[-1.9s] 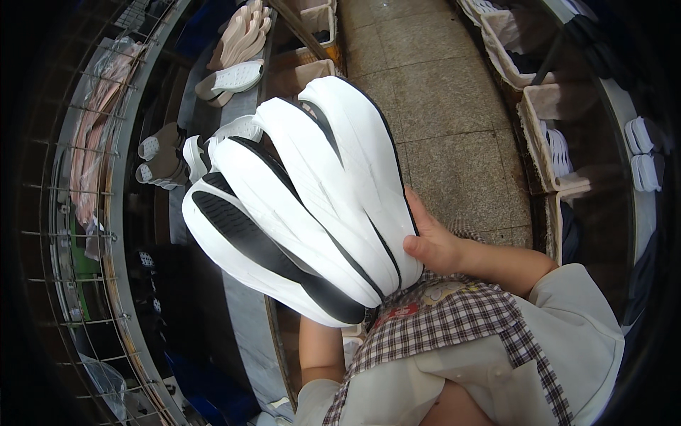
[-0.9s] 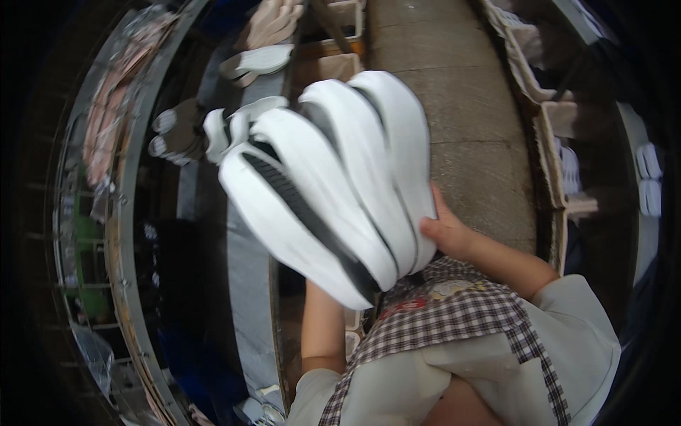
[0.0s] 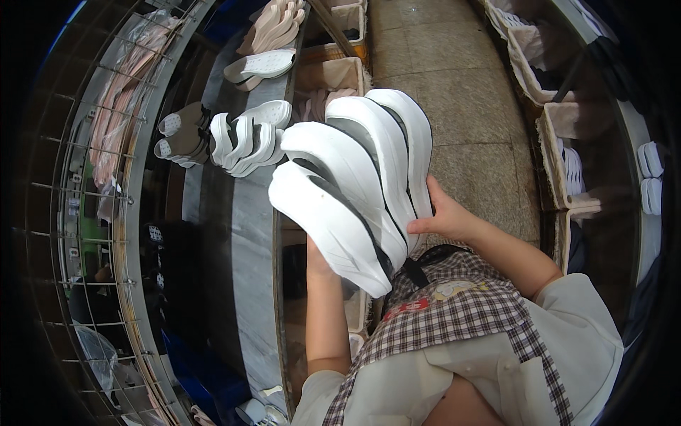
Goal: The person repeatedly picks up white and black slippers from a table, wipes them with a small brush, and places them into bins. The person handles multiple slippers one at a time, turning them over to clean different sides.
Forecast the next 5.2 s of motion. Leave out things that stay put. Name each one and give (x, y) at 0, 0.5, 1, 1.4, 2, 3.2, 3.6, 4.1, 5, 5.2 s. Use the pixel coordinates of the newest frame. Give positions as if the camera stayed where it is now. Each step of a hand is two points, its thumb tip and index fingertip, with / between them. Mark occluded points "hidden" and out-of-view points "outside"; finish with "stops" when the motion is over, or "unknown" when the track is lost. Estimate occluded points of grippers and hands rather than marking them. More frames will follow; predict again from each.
stack of white and black shoe soles: (356, 186) (359, 189) (355, 195) (370, 211) (366, 216) (356, 218) (356, 217) (350, 216) (360, 213) (364, 211)
left hand: (318, 216)/(330, 196) (321, 215)/(331, 190) (315, 219)/(328, 197) (321, 230)/(331, 210) (315, 222)/(334, 207) (334, 214)/(347, 191) (336, 212)/(348, 187) (326, 227)/(347, 191) (316, 213)/(343, 184) (313, 205)/(340, 180)
right hand: (405, 228)/(409, 169) (408, 231)/(405, 169) (407, 233)/(402, 167) (402, 203)/(392, 154) (414, 190)/(394, 183) (417, 226)/(403, 194) (414, 225)/(402, 193) (442, 169)/(399, 149) (420, 200)/(391, 181) (428, 197)/(395, 181)

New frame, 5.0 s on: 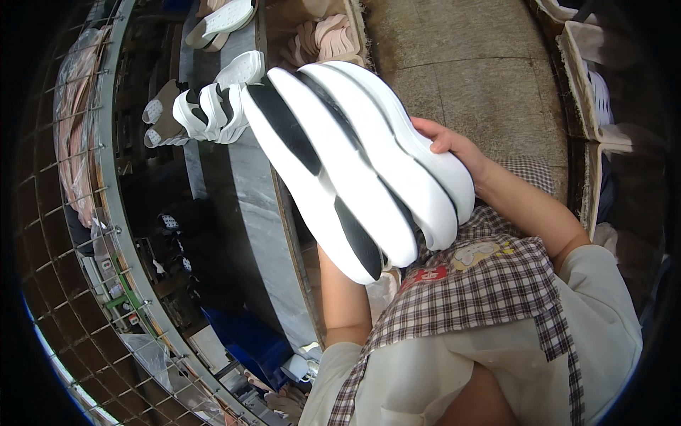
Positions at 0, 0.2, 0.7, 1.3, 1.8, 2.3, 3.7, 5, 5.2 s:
stack of white and black shoe soles: (360, 170) (366, 166) (383, 159) (380, 152) (385, 130) (414, 155) (357, 125) (342, 120) (342, 120)
single white sole with black tread: (187, 114) (187, 114) (187, 114) (182, 110) (349, 131) (406, 159) (370, 124) hidden hidden
left hand: (306, 181)/(333, 139) (304, 168)/(330, 132) (345, 147)/(320, 123) (189, 105)/(181, 109) (389, 246)/(366, 205) (378, 142)/(392, 138) (354, 112)/(339, 104) (294, 142)/(265, 131) (181, 156)/(173, 165)
right hand: (434, 147)/(395, 122) (443, 139)/(401, 120) (425, 146)/(398, 126) (401, 142)/(389, 118) (399, 127)/(398, 101) (416, 132)/(417, 119) (403, 196)/(400, 192) (458, 150)/(455, 148) (467, 149)/(465, 146)

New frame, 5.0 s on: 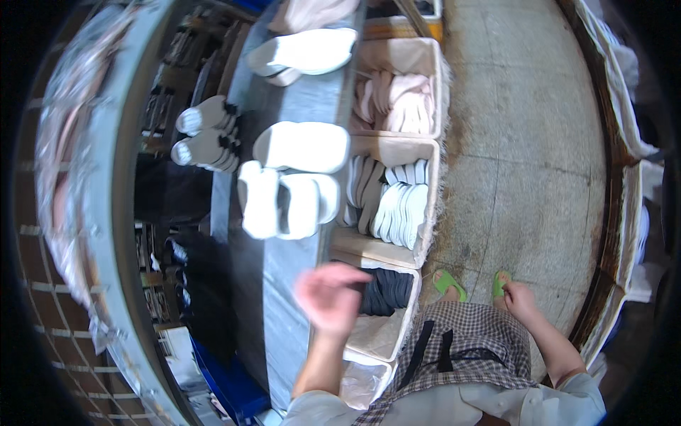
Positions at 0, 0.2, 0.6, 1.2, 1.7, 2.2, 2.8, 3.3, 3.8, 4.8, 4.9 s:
stack of white and black shoe soles: (205, 151) (205, 151) (200, 153) (224, 266) (374, 345) (505, 304) (516, 316) (519, 315) (520, 311) (518, 302) (516, 303)
left hand: (352, 292)/(318, 268) (196, 230)/(185, 228) (205, 157)/(221, 156) (248, 311)/(258, 299) (399, 414)/(382, 379) (476, 266)/(471, 236) (510, 280)/(526, 265) (508, 278)/(525, 271) (505, 275)/(522, 267) (477, 293)/(470, 242) (476, 294)/(470, 244)
right hand: (507, 295)/(504, 290) (517, 301)/(516, 296) (494, 303)/(495, 296) (422, 297)/(422, 280) (411, 350)/(401, 310) (562, 272)/(508, 289) (570, 278)/(517, 303) (567, 275)/(519, 304) (568, 274)/(517, 304) (600, 395)/(597, 235) (597, 399)/(597, 237)

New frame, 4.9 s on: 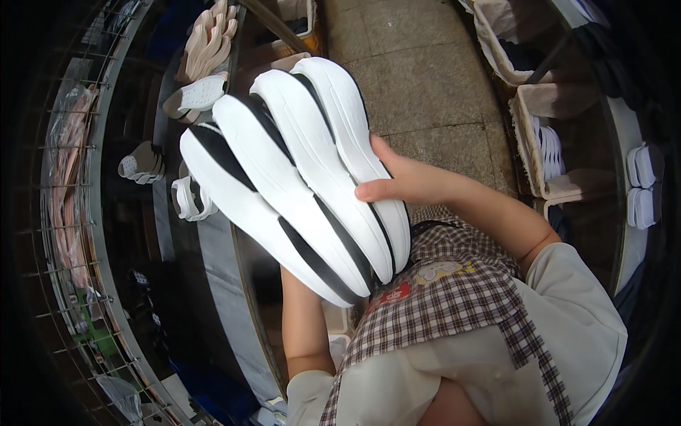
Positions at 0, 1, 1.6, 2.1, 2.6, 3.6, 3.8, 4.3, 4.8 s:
stack of white and black shoe soles: (301, 178) (298, 181) (292, 177) (291, 185) (296, 190) (324, 207) (321, 204) (315, 206) (316, 210)
left hand: (295, 190)/(296, 171) (284, 191)/(289, 171) (272, 198)/(279, 176) (271, 202)/(279, 180) unknown
right hand: (353, 196)/(355, 132) (364, 218)/(359, 143) (365, 211)/(352, 142) (366, 212)/(345, 133) (366, 212)/(342, 133) (365, 144)/(340, 134) (363, 156)/(339, 131) (368, 157)/(338, 126) (362, 167)/(335, 133)

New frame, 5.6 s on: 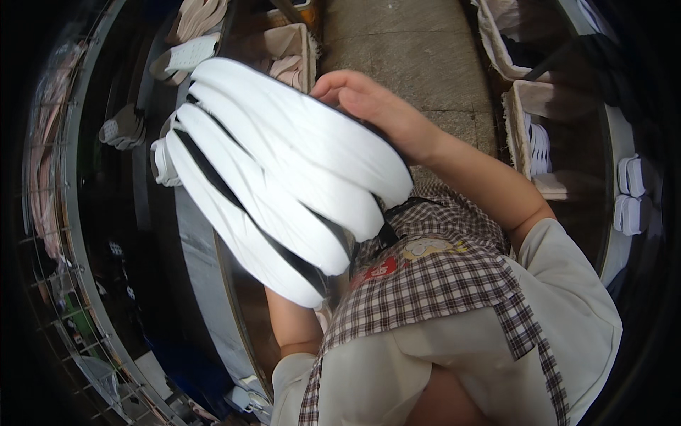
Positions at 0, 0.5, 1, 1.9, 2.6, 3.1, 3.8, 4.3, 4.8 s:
stack of white and black shoe soles: (287, 176) (278, 178) (296, 171) (287, 186) (309, 173) (323, 171) (336, 174) (371, 158) (373, 146)
single white perforated sole: (187, 118) (187, 118) (187, 118) (187, 118) (187, 118) (187, 118) (187, 118) (186, 108) (346, 143)
left hand: (252, 191)/(264, 159) (249, 196)/(261, 161) (266, 211)/(272, 172) (258, 211)/(277, 163) (248, 188)/(282, 141) (253, 175)/(267, 142) (283, 147)/(282, 136) (217, 107)/(198, 92) (384, 213)/(362, 153)
right hand: (339, 99)/(310, 96) (336, 109)/(306, 107) (378, 178)/(338, 124) (381, 100)/(331, 99) (383, 125)/(347, 124) (378, 131)/(346, 136) (347, 147)/(334, 138) (379, 131)/(368, 127) (367, 124)/(351, 130)

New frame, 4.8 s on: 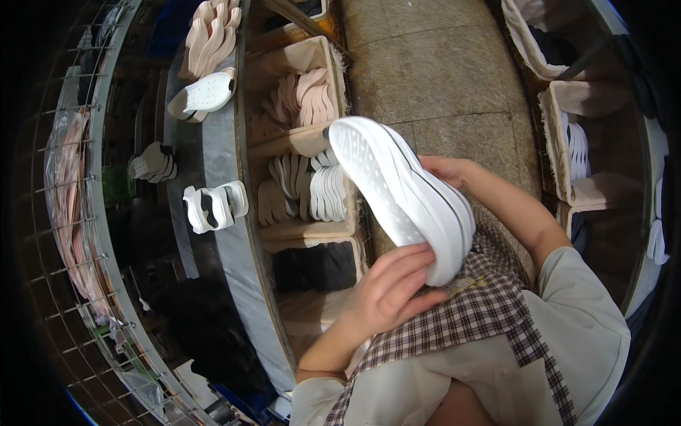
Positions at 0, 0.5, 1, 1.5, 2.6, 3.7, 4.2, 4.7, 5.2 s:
stack of white and black shoe soles: (420, 202) (431, 245) (305, 197) (320, 157) (323, 173) stops
stack of white and black shoe soles: (153, 164) (153, 164) (153, 164) hidden hidden (156, 171) (156, 182) (171, 232) (284, 329)
single white perforated sole: (392, 200) (433, 270) hidden hidden hidden hidden hidden hidden hidden
left hand: (433, 285)/(413, 253) (375, 256)/(386, 228) (300, 242)/(285, 238) (307, 186)/(295, 178) (332, 180)/(314, 167) (163, 173)/(172, 172) (163, 187)/(173, 188) (187, 251)/(188, 243) (315, 350)/(315, 333)
right hand: (411, 163)/(394, 166) (417, 229)/(415, 238) (438, 182)/(440, 186) (464, 222)/(468, 225) (451, 210)/(453, 212) (481, 251)/(484, 250) (467, 249)/(472, 246) (414, 228)/(418, 220) (317, 314)/(314, 292)

